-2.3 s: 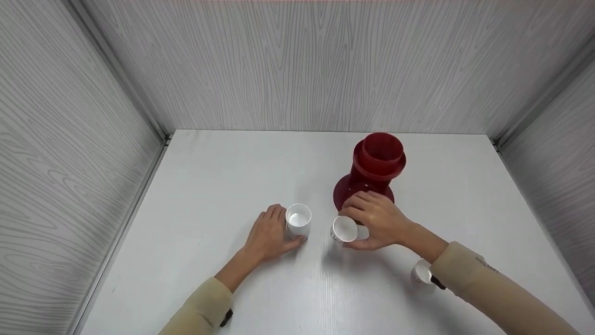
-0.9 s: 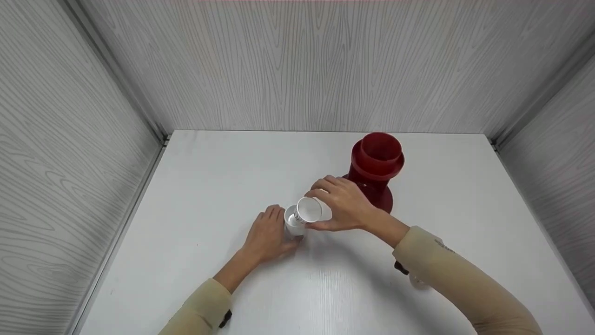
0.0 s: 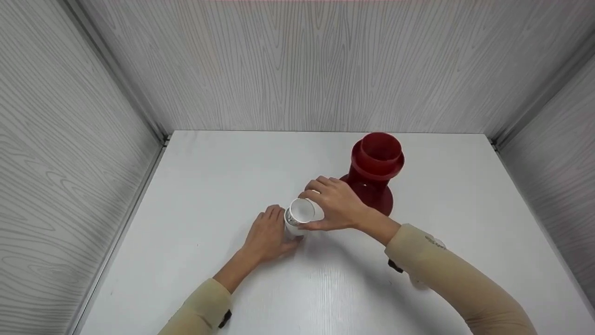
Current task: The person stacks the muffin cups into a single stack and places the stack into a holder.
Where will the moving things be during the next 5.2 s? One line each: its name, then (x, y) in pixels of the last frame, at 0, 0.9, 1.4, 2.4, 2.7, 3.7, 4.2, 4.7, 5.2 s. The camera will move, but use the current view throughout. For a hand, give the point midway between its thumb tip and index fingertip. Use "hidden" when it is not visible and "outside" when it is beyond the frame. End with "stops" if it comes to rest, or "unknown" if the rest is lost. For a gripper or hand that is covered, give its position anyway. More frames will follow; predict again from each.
right hand: (295, 207) (293, 210) (292, 212) (292, 213) (297, 212) (336, 213) (358, 220) (379, 223) (399, 236)

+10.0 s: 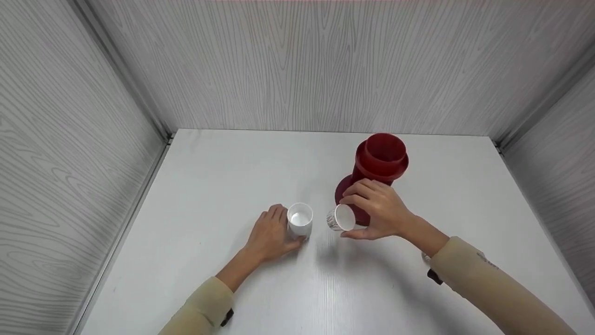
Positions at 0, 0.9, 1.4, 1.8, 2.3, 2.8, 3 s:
white paper muffin cup: (341, 219) (313, 210) (308, 209) (305, 210) stops
right hand: (337, 213) (309, 205) (305, 205) (301, 205) (298, 208) stops

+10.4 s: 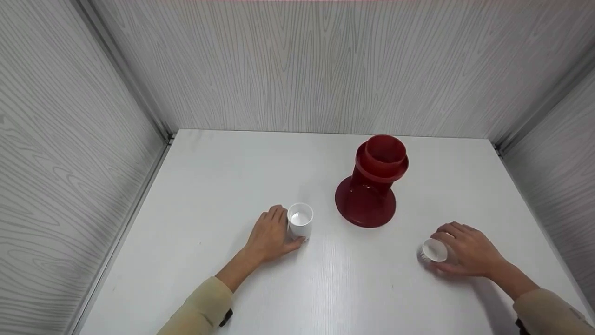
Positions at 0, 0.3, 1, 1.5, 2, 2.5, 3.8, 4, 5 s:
white paper muffin cup: (432, 251) (428, 249) (408, 238) (392, 229) (374, 223) (355, 216) (311, 205) (305, 207) (301, 214)
right hand: (426, 244) (420, 242) (400, 230) (384, 221) (366, 216) (347, 210) (304, 200) (299, 202) (293, 209)

